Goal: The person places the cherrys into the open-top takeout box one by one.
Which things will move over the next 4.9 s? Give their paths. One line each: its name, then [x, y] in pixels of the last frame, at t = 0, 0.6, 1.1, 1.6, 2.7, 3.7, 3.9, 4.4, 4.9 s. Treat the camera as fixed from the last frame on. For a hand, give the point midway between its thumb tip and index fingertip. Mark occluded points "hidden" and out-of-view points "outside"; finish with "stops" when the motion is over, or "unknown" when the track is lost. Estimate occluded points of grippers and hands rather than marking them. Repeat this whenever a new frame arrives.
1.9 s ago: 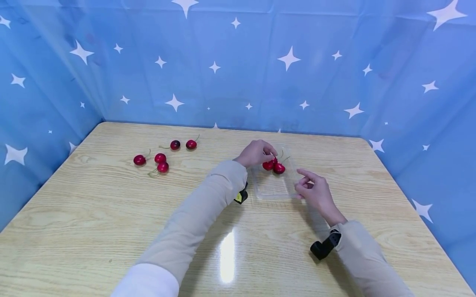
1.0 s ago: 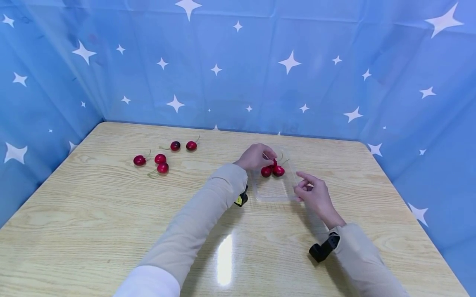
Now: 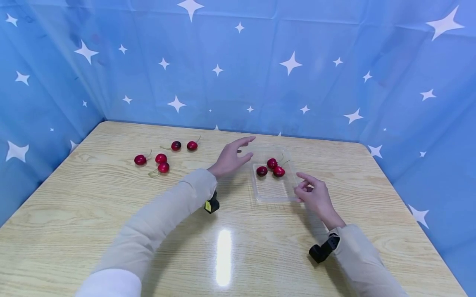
left hand: [260, 146] [228, 164] [185, 161] [162, 162] [160, 171] [159, 173] [160, 172] [158, 167] [163, 160]

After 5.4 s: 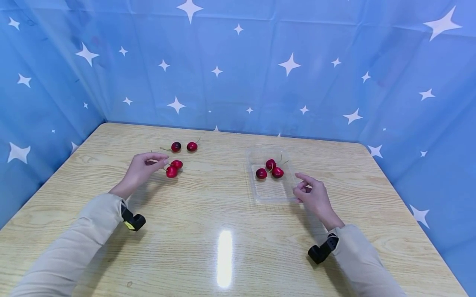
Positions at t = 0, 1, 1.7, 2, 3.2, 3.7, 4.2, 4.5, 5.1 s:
pair of red cherries: [174, 168] [214, 169] [245, 164] [261, 162] [267, 165] [267, 169] stops
left hand: [173, 159] [217, 158] [249, 153] [266, 151] [273, 152] [275, 156] [275, 154] [275, 150] [259, 143]

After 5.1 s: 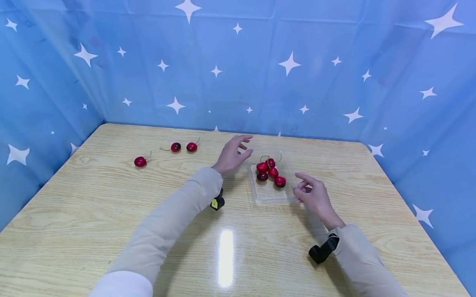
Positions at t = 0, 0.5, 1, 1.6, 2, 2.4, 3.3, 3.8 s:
red cherry: [141, 162] [141, 162] [141, 162] [141, 162] [141, 162] [141, 162] [144, 164] [157, 161]
left hand: [259, 143] [235, 146] [200, 148] [156, 133] [151, 146] [156, 152] stops

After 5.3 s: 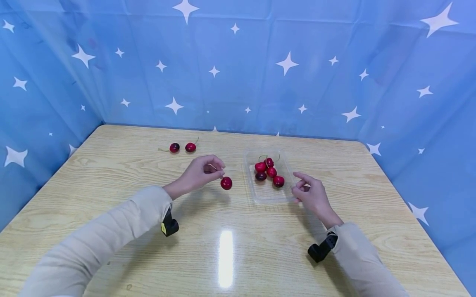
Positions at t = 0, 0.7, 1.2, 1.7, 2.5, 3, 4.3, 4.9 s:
red cherry: [226, 183] [262, 188] [265, 183] [270, 182] [266, 185] [260, 186] stops
left hand: [229, 171] [269, 177] [275, 173] [276, 173] [276, 173] [271, 162] [183, 144] [173, 145]

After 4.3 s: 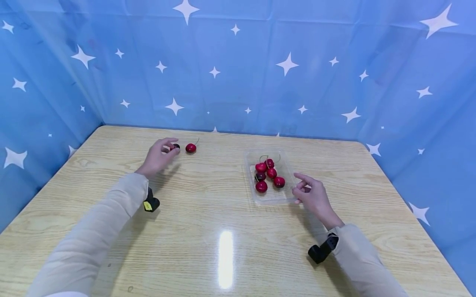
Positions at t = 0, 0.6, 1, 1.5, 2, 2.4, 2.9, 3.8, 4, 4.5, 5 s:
red cherry: [175, 148] [175, 148] [175, 148] [175, 148] [175, 148] [175, 148] [175, 148] [168, 148] [168, 148] [172, 152] [183, 156]
left hand: [184, 144] [173, 146] [170, 148] [168, 151] [170, 155] [171, 157] [170, 158] [164, 155] [165, 153] [173, 149] [183, 149]

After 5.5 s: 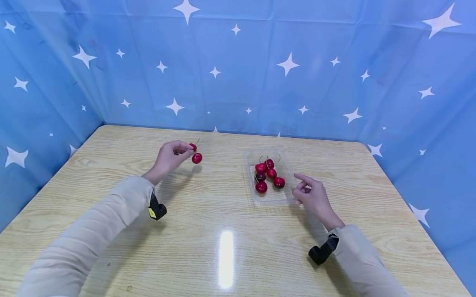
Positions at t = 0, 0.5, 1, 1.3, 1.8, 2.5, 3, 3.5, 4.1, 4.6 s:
red cherry: [197, 158] [221, 170] [242, 172] [258, 172] [262, 174] [272, 183] [274, 187] stops
left hand: [199, 151] [224, 162] [249, 164] [267, 161] [277, 163] [281, 171] [282, 172] [283, 172] [274, 159] [246, 150]

